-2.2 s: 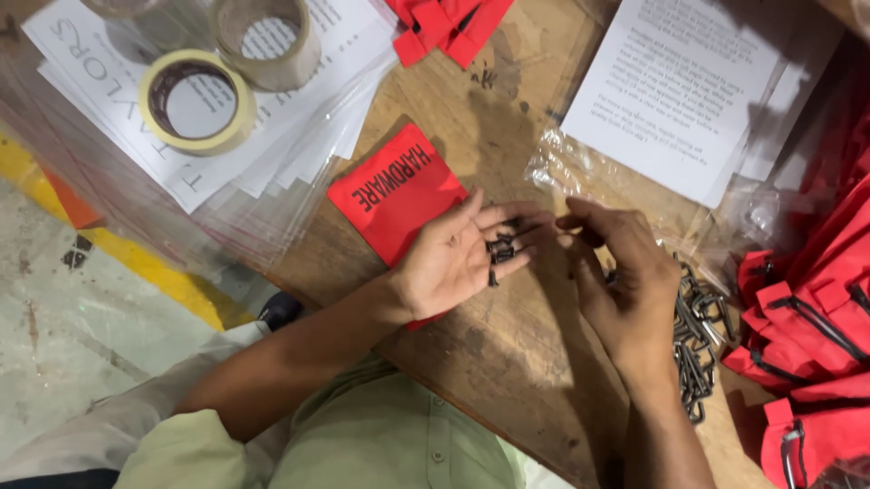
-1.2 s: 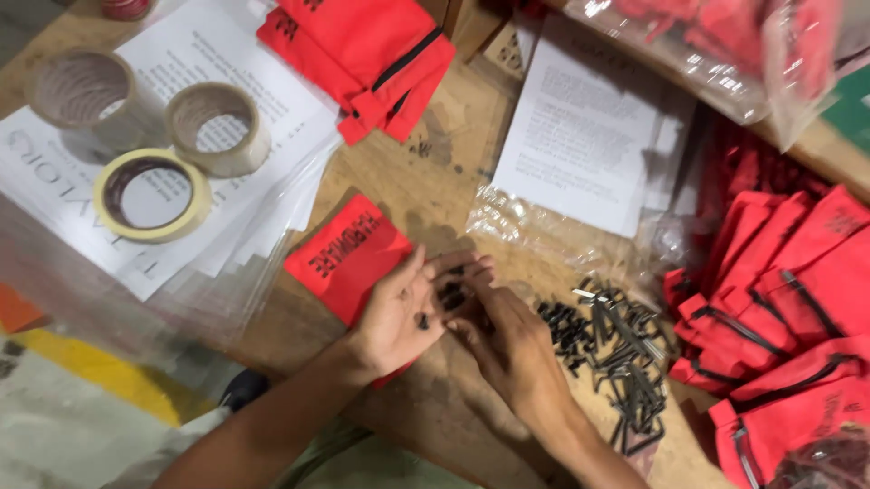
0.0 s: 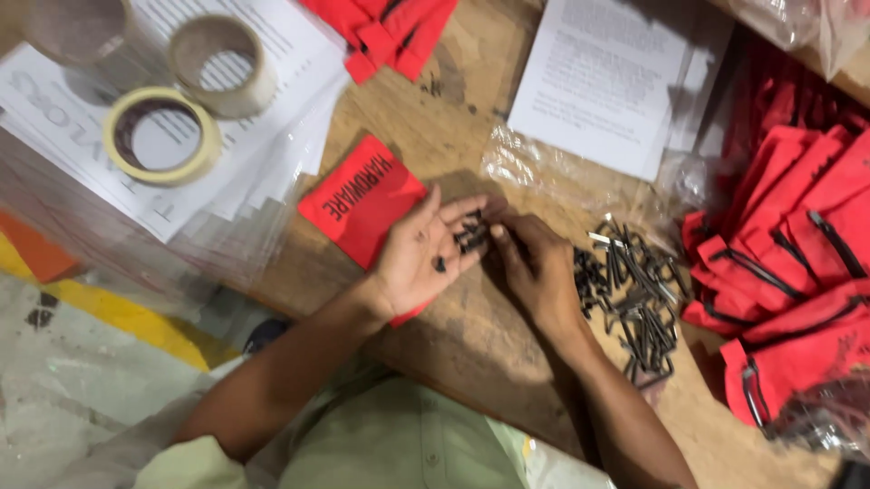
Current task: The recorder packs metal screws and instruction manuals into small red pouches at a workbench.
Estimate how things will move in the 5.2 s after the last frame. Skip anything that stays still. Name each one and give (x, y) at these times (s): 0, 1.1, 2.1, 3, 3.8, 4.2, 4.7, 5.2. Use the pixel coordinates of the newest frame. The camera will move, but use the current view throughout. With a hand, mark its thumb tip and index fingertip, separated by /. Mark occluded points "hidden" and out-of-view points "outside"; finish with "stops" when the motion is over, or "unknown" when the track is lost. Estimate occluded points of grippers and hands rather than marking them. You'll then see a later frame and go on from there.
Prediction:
red HARDWARE zipper pouch: (367, 208) (367, 208) (367, 208) (391, 287) (410, 206) (413, 191) (403, 194) (424, 204)
handful of black screws: (470, 236) (461, 235) hidden (439, 254) (485, 293) (485, 296) (493, 311) (478, 287)
left hand: (430, 187)/(488, 198) (424, 182)/(485, 194) (536, 268)/(556, 267) (474, 293)/(473, 260) (440, 255)/(443, 241) (433, 224)/(436, 212) (417, 224)/(416, 220) (445, 239)/(445, 233)
right hand: (495, 231)/(495, 223) (486, 239)/(485, 224) (519, 266)/(496, 248) (464, 233)/(438, 226) (502, 274)/(466, 262) (510, 273)/(476, 265) (518, 290)/(487, 271) (527, 250)/(489, 241)

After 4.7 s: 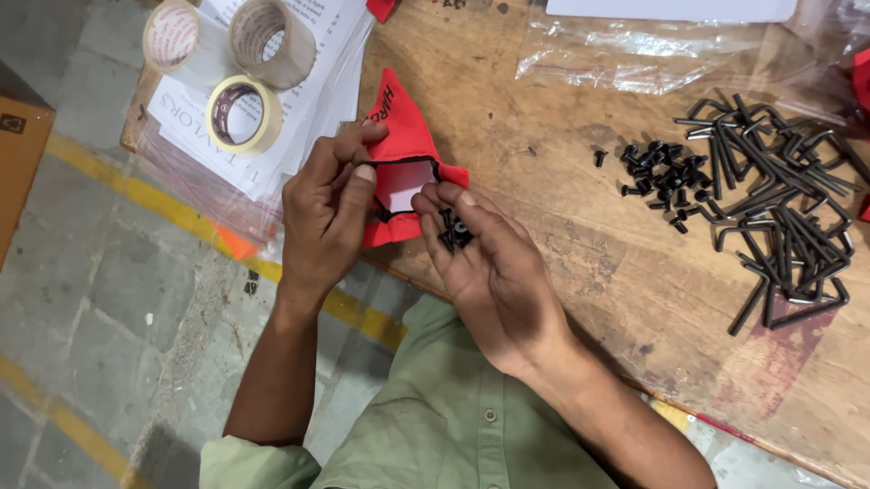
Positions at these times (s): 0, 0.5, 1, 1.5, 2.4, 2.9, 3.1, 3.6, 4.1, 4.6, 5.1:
red HARDWARE zipper pouch: (402, 149) (413, 153) (410, 165) (430, 168) (365, 186) (348, 197) (344, 206) (338, 211) (332, 223) (287, 254) outside
handful of black screws: (454, 232) (436, 211) (434, 217) (427, 200) hidden hidden hidden hidden hidden hidden hidden
left hand: (365, 167)/(366, 164) (384, 172)/(379, 166) (373, 190)/(369, 183) (395, 185)/(390, 181) (408, 232)/(407, 220) (414, 254)/(404, 227) (417, 268)/(400, 214) (410, 260)/(410, 251) (404, 270)/(397, 280) (377, 274)/(353, 289) (389, 252)/(355, 240)
right hand: (474, 204)/(440, 192) (477, 158)/(437, 162) (485, 151)/(416, 160) (483, 138)/(396, 137) (467, 234)/(444, 213) (429, 243)/(435, 229) (436, 221)/(447, 225) (426, 269)/(421, 239) (460, 217)/(459, 211) (447, 217)/(395, 182) outside

